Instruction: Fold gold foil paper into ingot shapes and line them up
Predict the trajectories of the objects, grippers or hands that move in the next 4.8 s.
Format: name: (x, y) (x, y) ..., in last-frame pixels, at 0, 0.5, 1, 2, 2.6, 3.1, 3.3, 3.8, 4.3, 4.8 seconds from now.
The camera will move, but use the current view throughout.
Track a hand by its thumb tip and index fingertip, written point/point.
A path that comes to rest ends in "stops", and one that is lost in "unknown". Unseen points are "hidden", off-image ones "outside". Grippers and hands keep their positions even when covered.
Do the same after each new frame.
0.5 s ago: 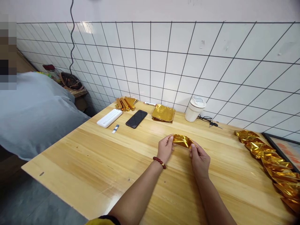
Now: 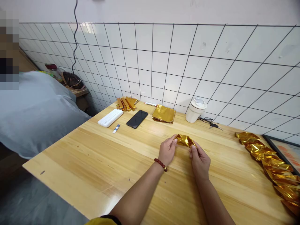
folded gold foil paper: (185, 141) (186, 142) (188, 143) (183, 142) (186, 143) (185, 147) (187, 145) (187, 145) (182, 147) (186, 143)
left hand: (177, 138)/(177, 135) (176, 138)/(175, 134) (179, 142)/(180, 136) (174, 137)/(176, 137) (182, 142)/(181, 135) (175, 141)/(177, 136) (182, 143)/(180, 136) (180, 142)/(181, 137) (177, 137)/(178, 135) (186, 146)/(181, 137)
right hand: (192, 146)/(192, 141) (198, 145)/(193, 145) (200, 144)/(195, 142) (190, 148)/(190, 147) (181, 149)/(182, 153) (193, 144)/(192, 142) (195, 144)/(194, 144) (193, 144)/(191, 142) (188, 146)/(185, 141) (195, 144)/(191, 141)

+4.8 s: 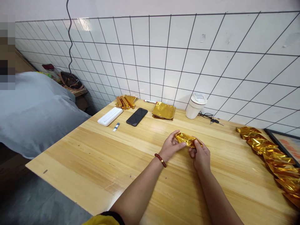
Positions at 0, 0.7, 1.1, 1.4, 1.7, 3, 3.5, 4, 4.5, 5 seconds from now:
folded gold foil paper: (187, 139) (185, 141) (186, 137) (184, 143) (184, 141) (180, 136) (177, 135) (176, 138) (183, 139) (185, 139)
left hand: (186, 141)/(182, 133) (182, 136)/(177, 134) (180, 135)/(178, 131) (181, 141)/(180, 132) (181, 139)/(178, 131) (184, 140)/(178, 133) (180, 137)/(178, 136) (174, 136)/(171, 129) (178, 134)/(177, 134) (177, 132)/(175, 143)
right hand: (195, 139)/(191, 137) (193, 140)/(192, 138) (196, 140)/(195, 135) (192, 140)/(192, 136) (192, 140)/(190, 137) (186, 142)/(186, 136) (182, 145)/(182, 138) (185, 144)/(183, 140) (188, 142)/(188, 144) (193, 140)/(195, 148)

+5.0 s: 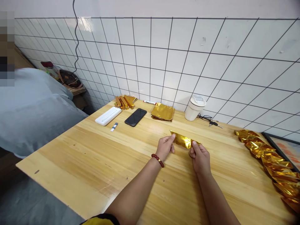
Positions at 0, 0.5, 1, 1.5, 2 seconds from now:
folded gold foil paper: (184, 141) (183, 145) (183, 146) (183, 147) (183, 144)
left hand: (176, 134)/(174, 144) (181, 138)/(180, 144) (182, 140)/(180, 145) (184, 142)/(181, 145) (179, 137)/(176, 140)
right hand: (192, 142)/(193, 150) (188, 144)/(187, 149) (185, 146)/(184, 145) (184, 145)/(181, 146) (193, 142)/(193, 150)

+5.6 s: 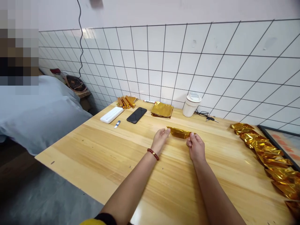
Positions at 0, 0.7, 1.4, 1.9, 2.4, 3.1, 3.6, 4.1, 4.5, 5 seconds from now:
right hand: (191, 132)/(191, 139) (184, 134)/(183, 137) (187, 134)/(185, 134) (183, 135)/(182, 132) (185, 134)/(184, 131) (187, 133)/(184, 130) (181, 137)/(180, 132) (177, 140)/(179, 132) (185, 135)/(185, 140) (183, 136)/(183, 140)

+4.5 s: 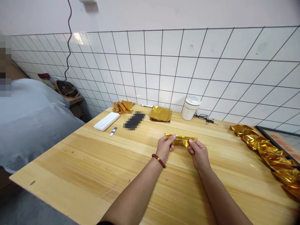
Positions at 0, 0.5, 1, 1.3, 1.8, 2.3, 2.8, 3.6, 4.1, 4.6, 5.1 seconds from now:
left hand: (177, 135)/(175, 140) (179, 136)/(180, 142) (181, 138)/(181, 143) (179, 137)/(178, 141) (172, 132)/(174, 136) (181, 138)/(179, 142) (179, 137)/(179, 142) (174, 133)/(176, 139) (179, 136)/(177, 141) (181, 138)/(179, 142) (181, 139)/(180, 142)
right hand: (189, 140)/(188, 146) (187, 142)/(186, 146) (188, 140)/(186, 140) (187, 140)/(189, 148) (192, 139)/(191, 145) (188, 141)/(187, 145) (186, 141)/(187, 148) (191, 139)/(190, 146) (190, 140)/(191, 148) (188, 140)/(187, 145) (189, 141)/(187, 140)

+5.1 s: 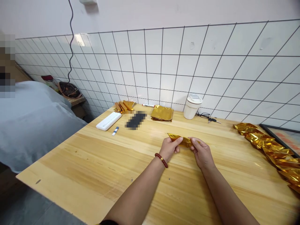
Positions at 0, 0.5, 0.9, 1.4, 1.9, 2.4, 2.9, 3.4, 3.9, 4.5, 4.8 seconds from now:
folded gold foil paper: (185, 141) (185, 142) (184, 142) (184, 142) (183, 141) (183, 141) (185, 143) (184, 141) (186, 141) (192, 135) (194, 135)
left hand: (184, 137)/(182, 141) (183, 137)/(182, 140) (183, 137)/(181, 140) (185, 139)/(183, 141) (181, 136)/(181, 139) (183, 137)/(180, 139) (185, 140)/(182, 141) (183, 138)/(180, 139) (185, 139)/(182, 140) (176, 132)/(178, 135) (177, 134)/(175, 133)
right hand: (192, 139)/(189, 138) (188, 139)/(186, 143) (189, 140)/(186, 140) (187, 141)/(185, 140) (186, 141)/(186, 141) (185, 143)/(185, 141) (191, 139)/(190, 140) (194, 137)/(192, 139) (189, 140)/(189, 140) (199, 136)/(198, 138) (201, 135)/(201, 138)

